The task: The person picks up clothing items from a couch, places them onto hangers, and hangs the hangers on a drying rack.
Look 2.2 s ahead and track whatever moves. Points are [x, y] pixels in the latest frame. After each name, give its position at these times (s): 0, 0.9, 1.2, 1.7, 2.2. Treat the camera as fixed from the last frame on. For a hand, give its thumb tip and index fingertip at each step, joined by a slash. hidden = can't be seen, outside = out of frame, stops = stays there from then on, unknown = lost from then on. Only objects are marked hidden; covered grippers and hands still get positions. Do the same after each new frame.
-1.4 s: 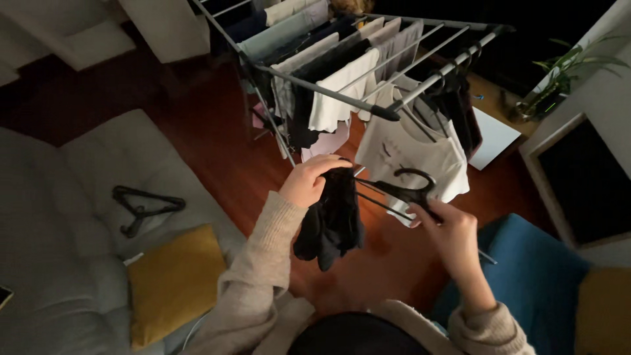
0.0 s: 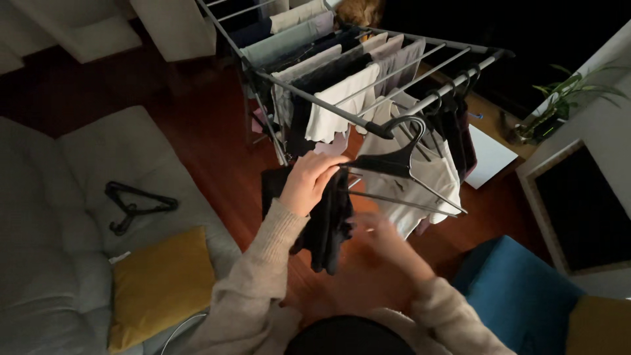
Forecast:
black plastic hanger: [396, 165] [354, 177] [346, 172] [360, 174] [353, 175]
black lace top: [320, 217] [335, 238] [340, 233] [337, 224] [346, 223]
left hand: [338, 167]/[350, 160] [304, 185]/[312, 178] [300, 184]/[306, 177] [312, 185]/[318, 179] [304, 183]/[309, 177]
right hand: [352, 228]/[349, 219] [411, 218]/[420, 210] [425, 206]/[429, 201] [376, 227]/[371, 217] [413, 197]/[418, 189]

